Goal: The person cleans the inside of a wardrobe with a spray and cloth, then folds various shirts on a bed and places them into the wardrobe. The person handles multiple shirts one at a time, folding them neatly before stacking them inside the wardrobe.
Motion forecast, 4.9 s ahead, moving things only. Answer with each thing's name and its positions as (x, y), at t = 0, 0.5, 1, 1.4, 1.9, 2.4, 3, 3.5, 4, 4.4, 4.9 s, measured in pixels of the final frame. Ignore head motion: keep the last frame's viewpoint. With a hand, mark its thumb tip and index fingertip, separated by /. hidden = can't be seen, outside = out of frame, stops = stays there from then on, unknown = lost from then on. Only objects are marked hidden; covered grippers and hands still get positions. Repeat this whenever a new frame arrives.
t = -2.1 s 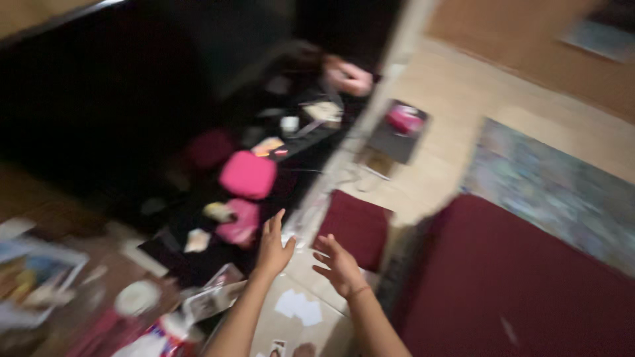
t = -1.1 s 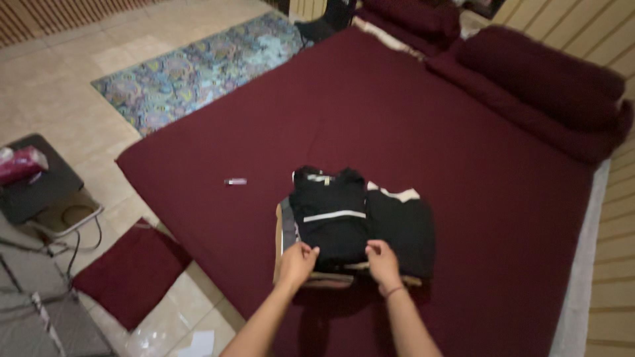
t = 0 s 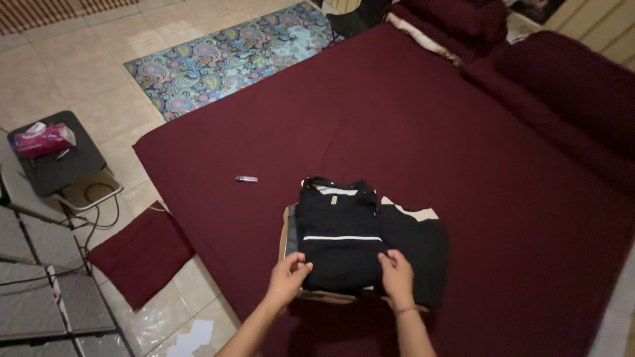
black shirt with white stripe: (340, 240) (336, 248) (352, 194) (341, 224) (338, 230) (337, 243) (342, 239) (345, 242) (342, 241) stops
left hand: (309, 268)/(306, 266) (304, 267)/(298, 265) (310, 219)/(311, 191) (313, 257)/(304, 242) (308, 266)/(305, 266) (310, 232)/(300, 227) (346, 209)/(347, 197) (350, 208)/(349, 196) (351, 202)/(341, 184) (307, 224)/(294, 219) (309, 223)/(298, 214)
right hand: (379, 258)/(379, 261) (369, 267)/(375, 263) (394, 222)/(387, 206) (377, 258)/(377, 254) (377, 269)/(376, 269) (375, 231)/(373, 230) (368, 229)/(367, 222) (361, 211)/(364, 209) (376, 213)/(369, 221) (369, 233)/(364, 242) (370, 232)/(375, 234)

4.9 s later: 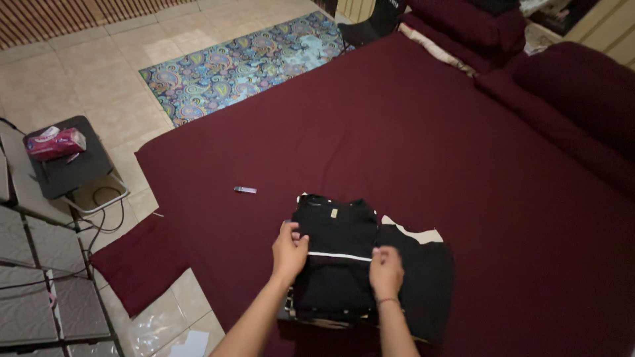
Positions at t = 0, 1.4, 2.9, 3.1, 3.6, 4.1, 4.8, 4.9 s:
black shirt with white stripe: (336, 257) (334, 253) outside outside hidden hidden hidden hidden
left hand: (307, 236)/(297, 225) (309, 276)/(296, 272) outside outside unknown
right hand: (372, 248)/(377, 249) (363, 261)/(372, 259) (164, 348)/(157, 340) outside unknown

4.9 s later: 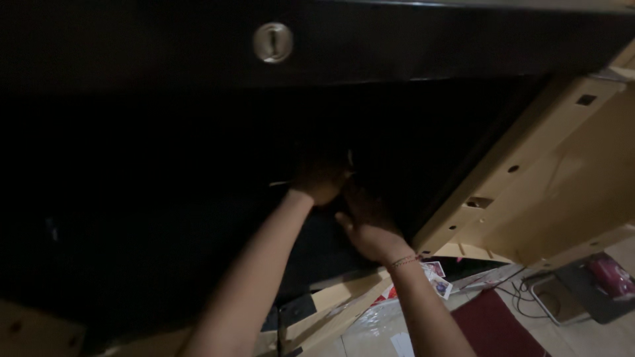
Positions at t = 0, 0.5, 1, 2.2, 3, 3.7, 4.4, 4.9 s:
black shirt with white stripe: (319, 220) (331, 214) (323, 204) hidden hidden hidden hidden hidden
left hand: (347, 173)/(346, 160) (353, 161)/(351, 150) (310, 192)/(296, 163) outside outside outside outside outside
right hand: (338, 216)/(346, 185) (345, 214)/(356, 188) (360, 220)/(366, 224) outside/(423, 343) outside outside outside outside

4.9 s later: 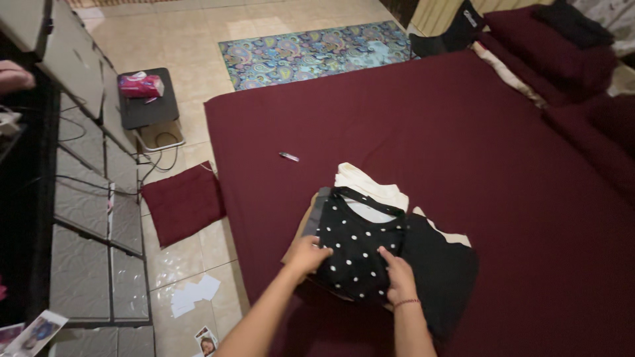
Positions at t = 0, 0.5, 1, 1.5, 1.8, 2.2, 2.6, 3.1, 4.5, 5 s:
black polka dot shirt: (361, 245) (328, 267) outside hidden hidden hidden hidden hidden hidden hidden
left hand: (330, 253)/(324, 245) (294, 277)/(300, 238) outside unknown
right hand: (382, 249)/(380, 254) (348, 250)/(352, 226) (129, 352)/(102, 279) unknown

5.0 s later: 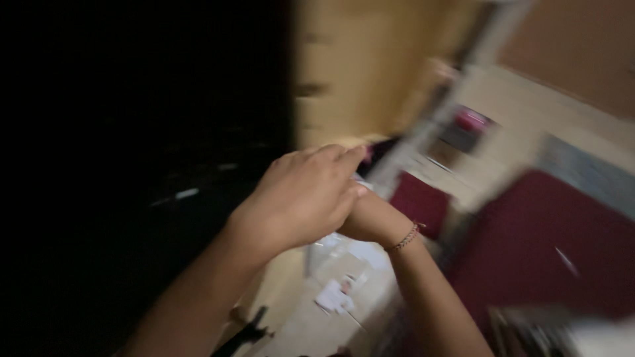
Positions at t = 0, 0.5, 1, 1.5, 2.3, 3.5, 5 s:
plain black top: hidden outside outside outside outside outside (165, 125)
left hand: (354, 194)/(351, 162) outside/(569, 354) outside/(542, 354) outside outside outside (112, 155)/(59, 140)
right hand: (322, 214)/(310, 197) (544, 356)/(546, 344) outside outside outside outside (186, 65)/(182, 40)

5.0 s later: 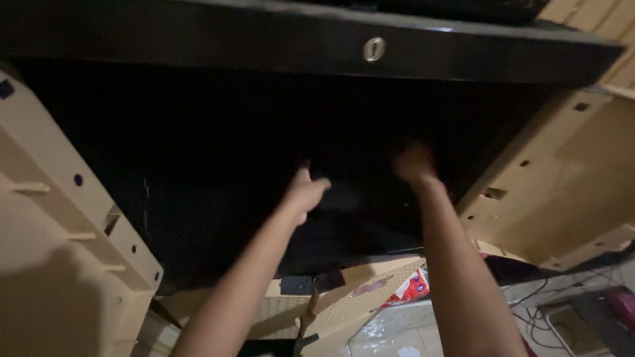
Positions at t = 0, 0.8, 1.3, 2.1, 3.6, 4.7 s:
plain black top: (359, 178) (348, 160) (348, 168) (346, 163) hidden hidden
left hand: (326, 182)/(303, 160) (314, 158)/(296, 128) (324, 171)/(315, 161) (329, 167)/(321, 158) outside outside
right hand: (394, 148)/(399, 131) (385, 149)/(387, 135) (386, 163)/(391, 158) (351, 171)/(358, 147) outside outside

